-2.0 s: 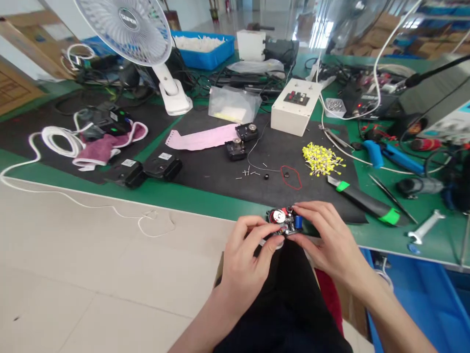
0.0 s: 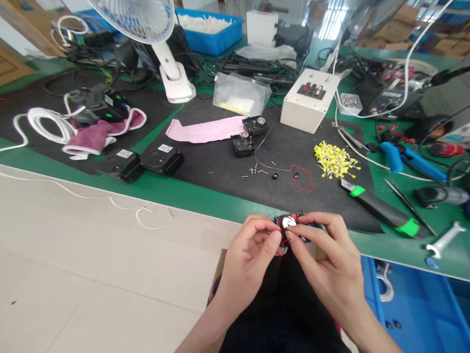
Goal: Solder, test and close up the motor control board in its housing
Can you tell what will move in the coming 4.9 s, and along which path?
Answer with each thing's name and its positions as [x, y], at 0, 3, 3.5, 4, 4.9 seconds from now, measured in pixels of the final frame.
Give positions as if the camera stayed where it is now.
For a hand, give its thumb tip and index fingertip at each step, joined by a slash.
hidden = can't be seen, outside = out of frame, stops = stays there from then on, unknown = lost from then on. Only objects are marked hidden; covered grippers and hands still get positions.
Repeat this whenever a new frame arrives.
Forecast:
black-handled soldering iron: [444, 76] hidden [380, 246] [364, 244] [364, 244]

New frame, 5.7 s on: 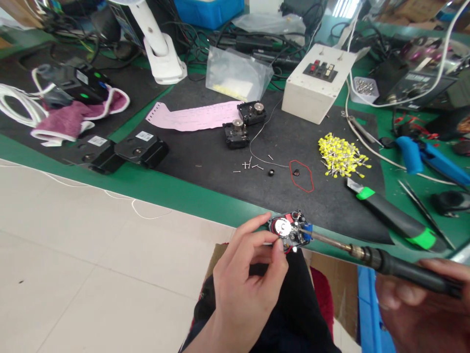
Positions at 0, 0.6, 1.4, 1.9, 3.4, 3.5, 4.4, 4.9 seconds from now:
black-handled soldering iron: [400, 269] [382, 271] [371, 265] [369, 264] hidden hidden [379, 269] [375, 267]
right hand: [465, 292]/[434, 271] [428, 287]/[410, 271] [413, 280]/[399, 265] [411, 278]/[401, 264] unknown

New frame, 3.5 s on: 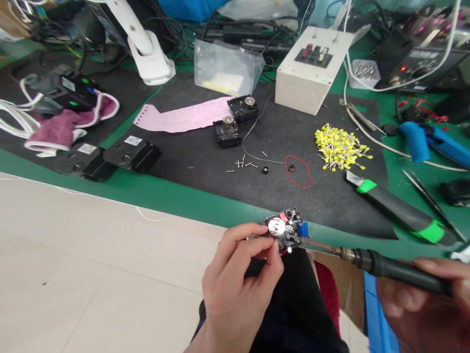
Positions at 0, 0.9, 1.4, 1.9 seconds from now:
black-handled soldering iron: hidden [380, 268] [375, 266] [369, 266]

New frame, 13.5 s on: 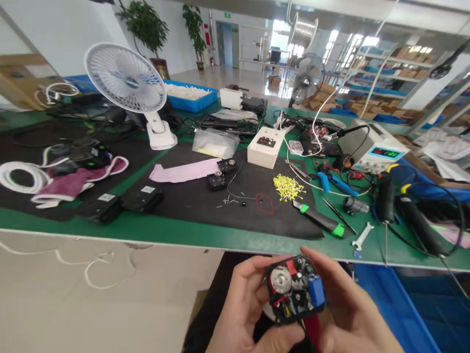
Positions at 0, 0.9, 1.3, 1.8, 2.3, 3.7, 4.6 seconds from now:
motor control board in black housing: [295, 287] outside outside [214, 317] [210, 321] [244, 351] outside
small round black cap: [243, 204] [243, 204] [243, 204] [245, 205] [254, 225] [263, 346] outside
right hand: [327, 341]/[311, 255] outside/[337, 332] outside/[293, 302] [245, 209]/[249, 205] [249, 234]/[250, 228] outside outside

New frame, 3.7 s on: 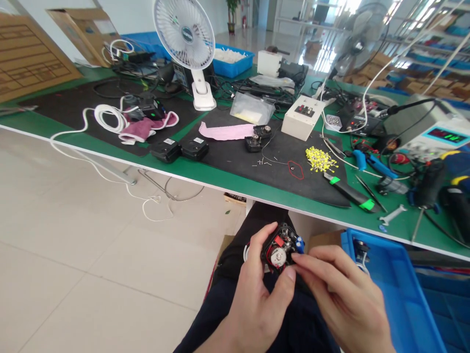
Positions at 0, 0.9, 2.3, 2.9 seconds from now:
motor control board in black housing: [283, 249] [290, 256] [297, 259] [299, 262]
small round black cap: [291, 257] [299, 267] hidden hidden
left hand: [287, 264]/[274, 228] [296, 274]/[284, 234] [298, 282]/[281, 236] [297, 284]/[282, 237]
right hand: [308, 269]/[296, 259] [309, 275]/[303, 268] [306, 274]/[317, 279] [308, 274]/[314, 282]

